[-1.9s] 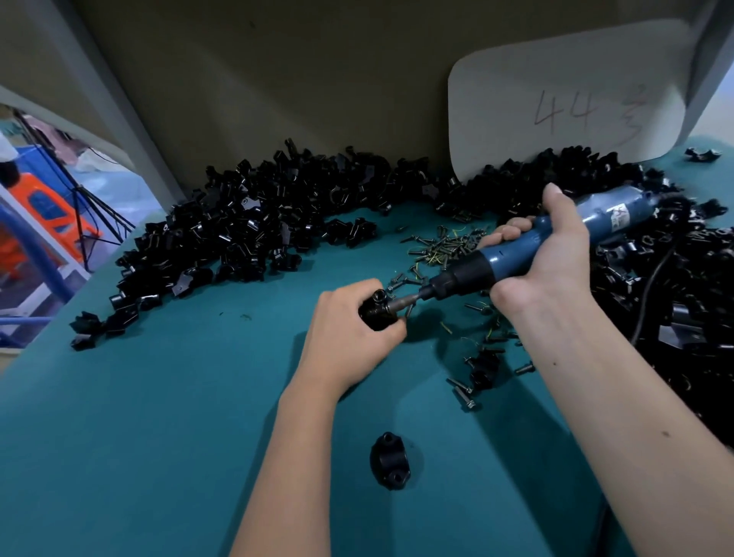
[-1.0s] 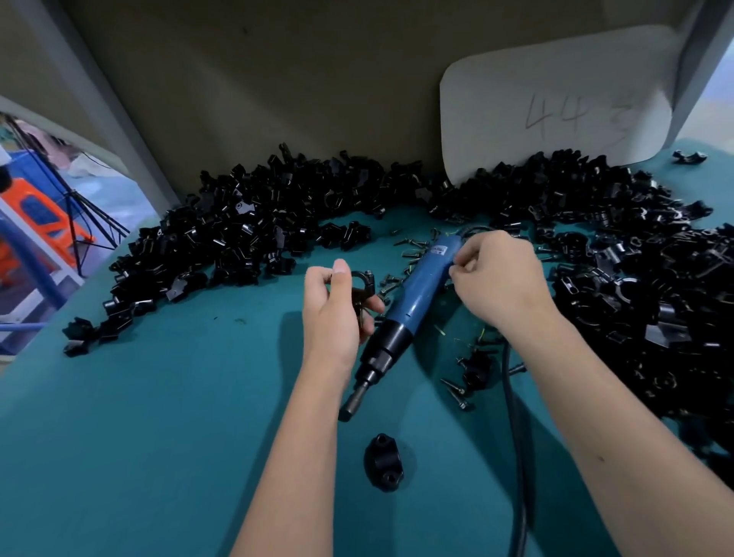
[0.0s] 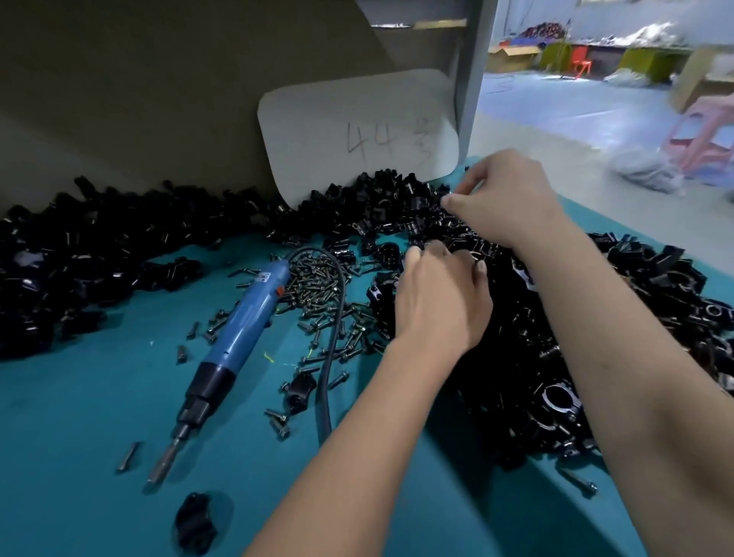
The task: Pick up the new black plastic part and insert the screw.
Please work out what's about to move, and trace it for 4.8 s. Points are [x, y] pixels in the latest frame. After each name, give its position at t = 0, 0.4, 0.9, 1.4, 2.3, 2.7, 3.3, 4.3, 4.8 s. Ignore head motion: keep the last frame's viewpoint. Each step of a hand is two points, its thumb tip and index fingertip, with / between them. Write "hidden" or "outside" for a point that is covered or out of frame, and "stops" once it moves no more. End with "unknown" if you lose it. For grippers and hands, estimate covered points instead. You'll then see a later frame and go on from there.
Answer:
black plastic clamp half: hidden hidden hidden [183, 289] [191, 324] [189, 319] [191, 308] [161, 323] [192, 311]
black plastic clamp half: hidden hidden hidden hidden [216, 294] [206, 309] [202, 299] [173, 307] [205, 307]
left hand: [474, 254]/[463, 285] [345, 261]/[351, 266] [250, 239]/[258, 235] [182, 298]/[182, 272] [205, 342]/[188, 287] [210, 323]/[190, 301] [192, 301]/[187, 297] [159, 303]/[161, 300] [195, 310]/[187, 297]
right hand: [451, 202]/[458, 210] [368, 234]/[340, 219] [335, 171]/[337, 188] [251, 222]/[268, 255] [229, 320]/[194, 263] [200, 275]/[221, 285] [210, 303]/[216, 302] [262, 430]/[270, 406] [223, 284]/[230, 293]

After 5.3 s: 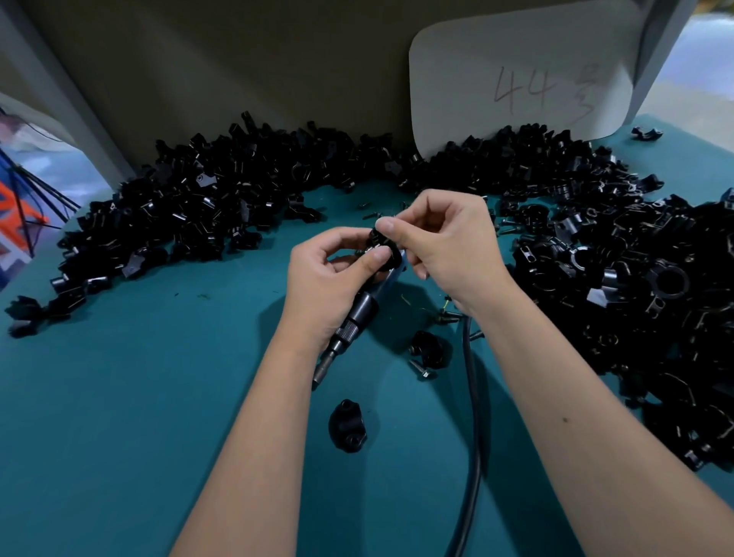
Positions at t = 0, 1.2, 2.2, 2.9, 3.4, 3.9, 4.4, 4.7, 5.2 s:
black plastic clamp half: [382, 250] [348, 253] [344, 248] [336, 249] [357, 246] [356, 246] [361, 244] stops
black plastic clamp half: [390, 249] [360, 242] [355, 239] [349, 240] [368, 243] [368, 244] [373, 238] stops
small metal screw: [378, 221] [344, 217] [337, 223] [329, 226] [352, 226] [356, 223] [358, 214] stops
left hand: [384, 251]/[377, 237] [348, 226]/[349, 237] [359, 246]/[353, 243] [351, 247]/[348, 243] [371, 256]/[358, 244] [367, 253]/[365, 243] [352, 234]/[372, 232] [351, 237]/[370, 237] [355, 229]/[382, 233]
right hand: [379, 221]/[401, 236] [435, 319]/[433, 314] [427, 250]/[421, 255] [388, 292]/[401, 289] [392, 237]/[399, 236] [385, 241]/[389, 241] [383, 231]/[385, 224] [389, 225]/[388, 231] [382, 216]/[402, 233]

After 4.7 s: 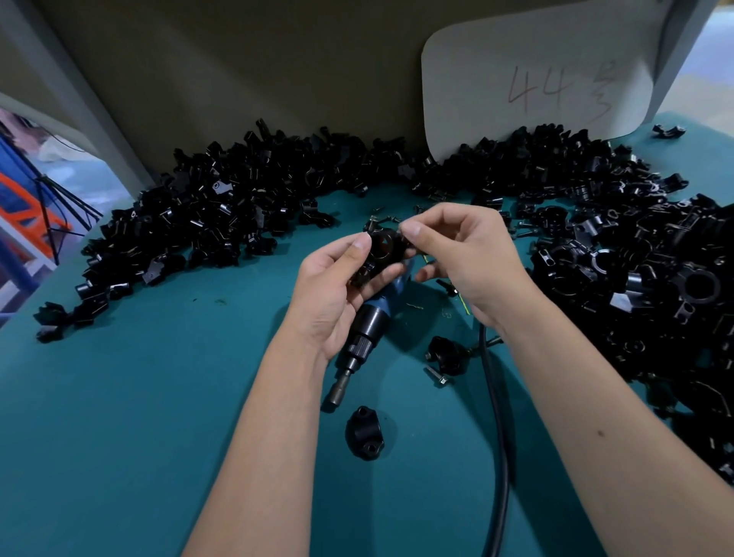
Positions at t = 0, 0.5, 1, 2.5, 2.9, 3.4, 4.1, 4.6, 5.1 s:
black plastic clamp half: [378, 249] [380, 249] [389, 242] [401, 245] [395, 243] [375, 246] [376, 252] [364, 267] [361, 272]
black plastic clamp half: [391, 243] [394, 243] [397, 239] hidden hidden [384, 244] [386, 250] [375, 260] hidden
left hand: [366, 242]/[385, 241] [370, 234]/[398, 238] [386, 238]/[386, 225] [404, 257]/[401, 236] [401, 254]/[399, 231] [390, 263]/[375, 241] [382, 258]/[382, 247] [368, 240]/[371, 251] [366, 245]/[370, 246]
right hand: [404, 230]/[404, 236] [398, 220]/[418, 237] [399, 220]/[399, 214] [413, 208]/[433, 257] [398, 204]/[426, 263] [398, 225]/[411, 252] [398, 225]/[423, 263] [386, 218]/[413, 262] [376, 235]/[392, 255]

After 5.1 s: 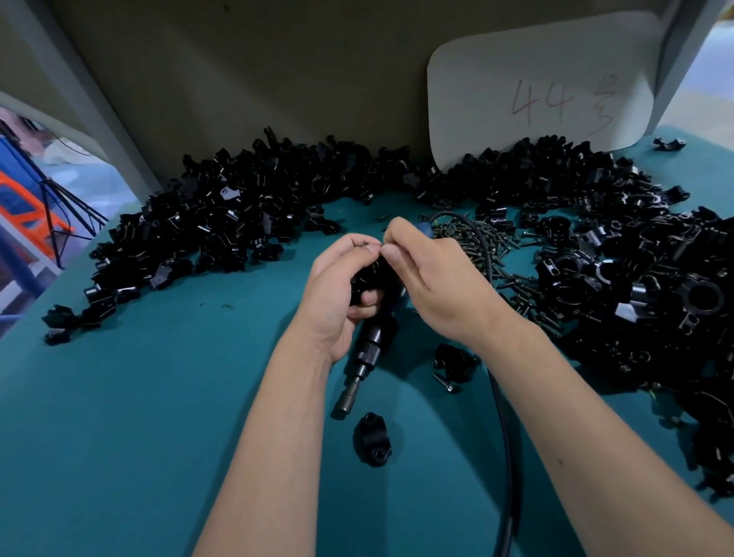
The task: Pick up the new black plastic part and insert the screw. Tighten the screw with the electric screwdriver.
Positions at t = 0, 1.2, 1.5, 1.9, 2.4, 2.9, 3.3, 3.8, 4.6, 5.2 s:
blue electric screwdriver: [384, 314] [384, 314] [383, 297] [430, 247] [484, 179] [501, 183] [496, 180] [489, 172] [470, 179] [485, 185]
black plastic clamp half: [369, 279] [348, 277] [316, 276] [330, 282] [353, 301] [361, 310] [370, 317] stops
black plastic clamp half: hidden [357, 269] [324, 268] [339, 276] [362, 298] [370, 308] [378, 316] stops
small metal screw: hidden hidden [314, 248] [334, 257] hidden hidden hidden hidden hidden hidden
small metal screw: hidden [375, 267] [365, 270] [351, 275] [371, 287] [381, 299] [385, 308] [389, 314] hidden hidden
left hand: [374, 252]/[378, 254] [354, 243]/[351, 257] [315, 249]/[323, 269] [339, 260]/[341, 279] [365, 283]/[346, 305] [372, 291]/[358, 307] [380, 301]/[365, 312] stops
right hand: [385, 243]/[399, 263] [401, 227]/[435, 266] [362, 279]/[421, 254] [424, 207]/[428, 221] [504, 104]/[487, 146] [528, 101]/[515, 148] [508, 103]/[504, 140] [494, 104]/[492, 133] [484, 106]/[483, 136] [494, 120]/[488, 143]

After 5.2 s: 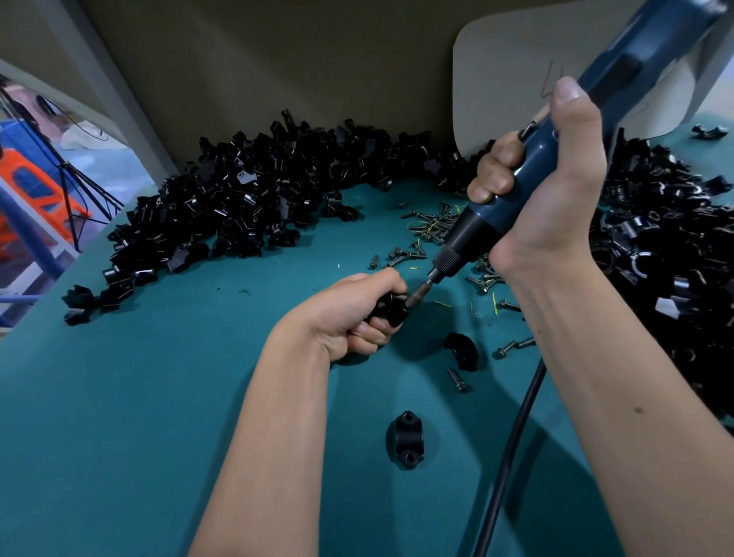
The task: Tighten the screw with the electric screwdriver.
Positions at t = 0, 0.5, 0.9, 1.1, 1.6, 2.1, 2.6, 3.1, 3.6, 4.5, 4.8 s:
blue electric screwdriver: [539, 161] [551, 159] [555, 162] [562, 161] [587, 159] [597, 177] [591, 181] [590, 179] [592, 177] [589, 189] [585, 197]
black plastic clamp half: [390, 309] [389, 304] [393, 306] [395, 303] [406, 306] [407, 287] [404, 281] [408, 279] [410, 279] stops
black plastic clamp half: [398, 309] [398, 305] [401, 306] [403, 304] [414, 306] [413, 284] [408, 279] [411, 277] [413, 276] stops
left hand: [402, 293]/[386, 302] [402, 288]/[386, 300] [403, 292]/[388, 302] [405, 287]/[388, 298] [423, 286]/[406, 304] [448, 298]/[423, 278] [447, 287]/[442, 264] [449, 280]/[445, 270] [442, 282]/[432, 287] [434, 274]/[413, 269] [441, 279]/[421, 270]
right hand: [539, 94]/[528, 122] [549, 100]/[534, 137] [551, 107]/[539, 139] [561, 106]/[551, 142] [616, 87]/[569, 136] [663, 96]/[612, 140] [616, 115]/[590, 147] [629, 115]/[569, 163] [631, 112]/[575, 149] [613, 127]/[584, 160] [624, 130]/[586, 166]

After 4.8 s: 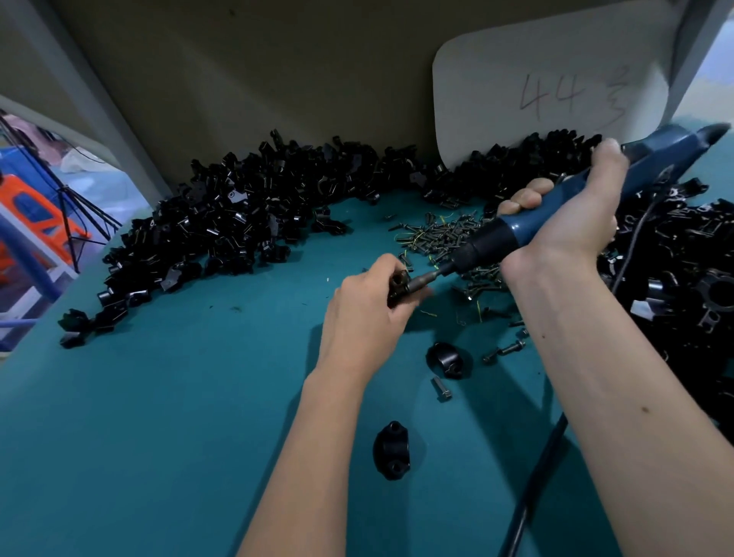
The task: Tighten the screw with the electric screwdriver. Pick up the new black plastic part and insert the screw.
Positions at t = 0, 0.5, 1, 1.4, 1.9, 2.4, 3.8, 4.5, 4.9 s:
blue electric screwdriver: [554, 207] [467, 254] [418, 286] [425, 300] stops
black plastic clamp half: [398, 287] [352, 269] [358, 259] [374, 255] [549, 243] hidden hidden hidden hidden
black plastic clamp half: [400, 284] [346, 257] [354, 248] [367, 242] hidden hidden hidden hidden hidden
black plastic clamp half: hidden hidden hidden hidden hidden hidden [351, 232] [402, 226] [422, 207]
black plastic clamp half: hidden hidden hidden hidden hidden hidden hidden [329, 254] [346, 277]
left hand: [424, 290]/[404, 282] [373, 288]/[359, 262] [384, 287]/[353, 238] [387, 258]/[378, 238] [567, 256]/[541, 250] [624, 218]/[623, 228] [290, 263]/[268, 244] [325, 253]/[328, 247] [313, 241]/[346, 262]
right hand: [587, 142]/[557, 176] [449, 213]/[464, 218] [395, 255]/[432, 252] [450, 263]/[443, 262] [544, 243]/[553, 227] [676, 192]/[636, 199] [354, 251]/[339, 238] [398, 206]/[394, 196] [404, 212]/[408, 183]

